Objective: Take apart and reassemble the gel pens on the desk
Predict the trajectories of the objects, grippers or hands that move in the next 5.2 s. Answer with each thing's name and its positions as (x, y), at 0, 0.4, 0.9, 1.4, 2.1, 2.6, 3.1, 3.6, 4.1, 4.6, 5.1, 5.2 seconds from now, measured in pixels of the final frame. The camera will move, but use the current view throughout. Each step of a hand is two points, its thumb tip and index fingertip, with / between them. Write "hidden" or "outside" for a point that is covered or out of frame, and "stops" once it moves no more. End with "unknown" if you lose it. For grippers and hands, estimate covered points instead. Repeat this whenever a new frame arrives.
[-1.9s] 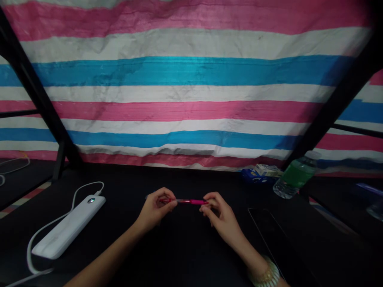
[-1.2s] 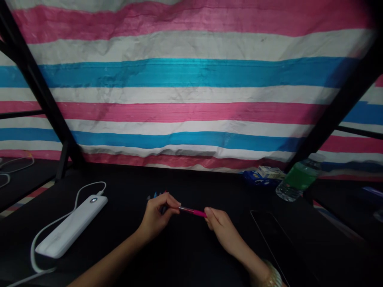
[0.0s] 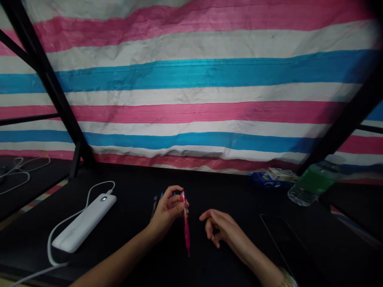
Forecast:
pink gel pen: (186, 223) (185, 223) (183, 220) (178, 205) (174, 213) (179, 224) (206, 238) (218, 253) (216, 257) (213, 257) (210, 260) (211, 261)
black gel pen with gray grip: hidden hidden hidden (151, 223) (151, 223) (155, 244) (182, 276) (184, 273) (184, 266) stops
blue gel pen: hidden hidden hidden (156, 222) (156, 222) (170, 244) (188, 272) (189, 261) (189, 256) (189, 257) (191, 261) (191, 261)
black gel pen with gray grip: hidden hidden hidden (161, 219) (161, 219) (161, 219) (161, 219) (161, 219) (161, 219) (193, 246) (195, 252) (196, 253)
gel pen with blue grip and red top: hidden hidden hidden (165, 215) (165, 215) (170, 222) (182, 233) (199, 251) (199, 251) (199, 252) (201, 258) (201, 258)
dark gel pen with plain gray grip: hidden hidden hidden (169, 215) (169, 215) (169, 215) (169, 215) (169, 215) (169, 215) (203, 240) (204, 249) (204, 252)
left hand: (187, 204)/(182, 190) (187, 203)/(183, 191) (185, 200)/(180, 188) (181, 187)/(177, 176) (177, 205)/(181, 191) (181, 233)/(187, 209) (211, 250)/(212, 222) outside/(196, 230) outside/(194, 225) outside/(199, 222) outside/(201, 224) outside/(202, 224)
right hand: (209, 208)/(201, 220) (209, 208)/(201, 219) (209, 209)/(202, 219) (211, 206)/(205, 215) (212, 205)/(208, 212) (213, 204)/(208, 212) (219, 199)/(215, 206) (209, 198)/(204, 201) (197, 203)/(188, 203) (199, 197)/(191, 201) (203, 196)/(196, 203) (202, 197)/(196, 203)

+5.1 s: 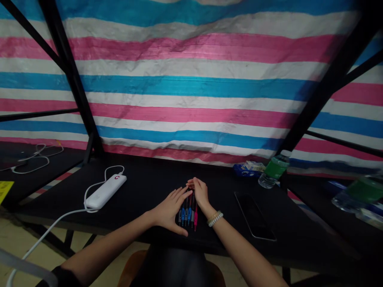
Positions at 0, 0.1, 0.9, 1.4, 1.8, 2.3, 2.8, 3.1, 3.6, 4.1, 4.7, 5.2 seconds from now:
black gel pen with gray grip: (180, 214) (180, 214) (180, 210) (180, 210) (180, 210) (180, 210) (180, 210) (180, 210) (180, 210) (181, 211) (180, 212) (190, 186)
left hand: (184, 237)/(191, 192) (185, 238)/(192, 193) (181, 176)/(182, 170) (183, 179)/(184, 171) (185, 180)/(186, 172) (185, 180)/(186, 172) (185, 180)/(186, 173) (185, 180)/(186, 173) (181, 188)/(185, 184) (181, 212)/(183, 209) (181, 207)/(181, 208) (189, 184)/(189, 186)
right hand: (194, 176)/(188, 182) (193, 176)/(188, 182) (194, 176)/(189, 177) (196, 176)/(189, 177) (194, 177)/(189, 178) (195, 177)/(189, 178) (195, 178)/(188, 179) (194, 178)/(189, 179) (199, 179)/(194, 179) (202, 177)/(198, 178) (211, 172)/(206, 174) (193, 192)/(191, 199)

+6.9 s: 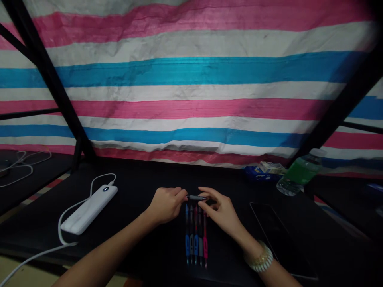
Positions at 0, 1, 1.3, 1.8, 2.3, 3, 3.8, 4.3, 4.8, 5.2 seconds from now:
left hand: (185, 198)/(183, 199) (187, 200)/(188, 196) (186, 201)/(187, 199) (186, 200)/(189, 200) (175, 194)/(183, 190) (178, 192)/(180, 185) (187, 199)/(185, 197) (186, 196)/(182, 194) stops
right hand: (200, 200)/(198, 190) (199, 200)/(201, 197) (199, 201)/(200, 200) (200, 203)/(201, 201) (210, 199)/(210, 200) (212, 198)/(213, 198) (202, 200)/(201, 201) (206, 196)/(205, 196) (205, 197)/(203, 187) (210, 194)/(207, 204)

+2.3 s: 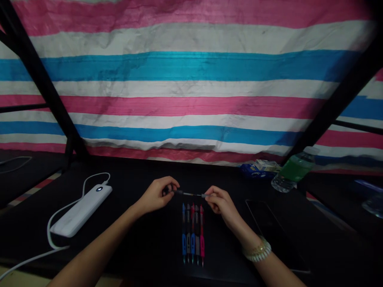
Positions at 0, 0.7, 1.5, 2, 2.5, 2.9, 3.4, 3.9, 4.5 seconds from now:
left hand: (172, 193)/(180, 188) (175, 191)/(177, 184) (184, 198)/(182, 195) (183, 194)/(179, 193) (182, 192)/(177, 191) (183, 195)/(179, 193) (182, 194)/(178, 192) (181, 196)/(180, 200) (183, 200)/(180, 188)
right hand: (206, 197)/(207, 198) (209, 196)/(210, 197) (199, 198)/(198, 199) (203, 194)/(202, 194) (202, 196)/(200, 185) (207, 193)/(204, 203) (201, 197)/(200, 196) (201, 194)/(208, 209) (200, 196)/(207, 213)

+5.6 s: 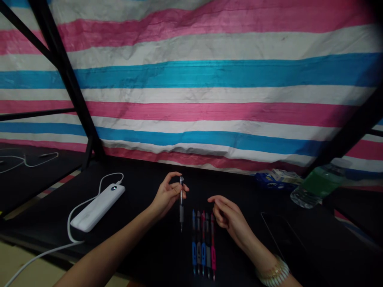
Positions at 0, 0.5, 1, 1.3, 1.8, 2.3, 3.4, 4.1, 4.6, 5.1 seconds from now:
black gel pen with gray grip: (181, 203) (177, 199) (162, 217) (159, 214) (153, 219) (154, 208) stops
blue gel pen: (194, 242) (194, 242) (194, 242) (194, 242) (194, 242) (193, 244) (202, 210) (206, 210) (204, 210) (202, 207)
left hand: (184, 186)/(181, 176) (180, 183)/(177, 172) (168, 196)/(165, 186) (164, 194)/(161, 187) (159, 200)/(158, 192) (191, 235)/(197, 239) (197, 209)/(193, 212) (199, 211)/(198, 213) (200, 211)/(197, 212) (197, 205)/(193, 215)
right hand: (215, 197)/(208, 201) (217, 196)/(212, 200) (215, 197)/(211, 200) (215, 197)/(211, 200) (216, 197)/(212, 200) (220, 195)/(216, 197) (211, 212)/(211, 220) (208, 214)/(207, 219) (210, 214)/(209, 218) (207, 209)/(202, 203)

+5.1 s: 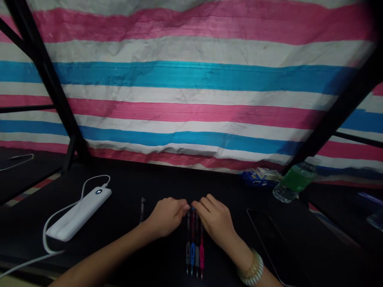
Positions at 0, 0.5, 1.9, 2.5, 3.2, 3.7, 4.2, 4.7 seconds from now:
blue gel pen: (191, 206) (189, 202) (190, 201) (192, 199) (190, 193) (190, 193) (191, 197) (188, 199)
left hand: (186, 205)/(182, 215) (185, 201)/(181, 206) (183, 203)/(186, 202) (180, 200)/(186, 195) (179, 195)/(176, 185) (180, 194)/(176, 186) (183, 201)/(180, 191) (183, 201)/(178, 196)
right hand: (196, 209)/(191, 203) (200, 204)/(200, 204) (201, 199)/(200, 203) (209, 201)/(211, 202) (218, 200)/(220, 200) (218, 200)/(220, 199) (207, 201)/(209, 198) (202, 204)/(204, 206)

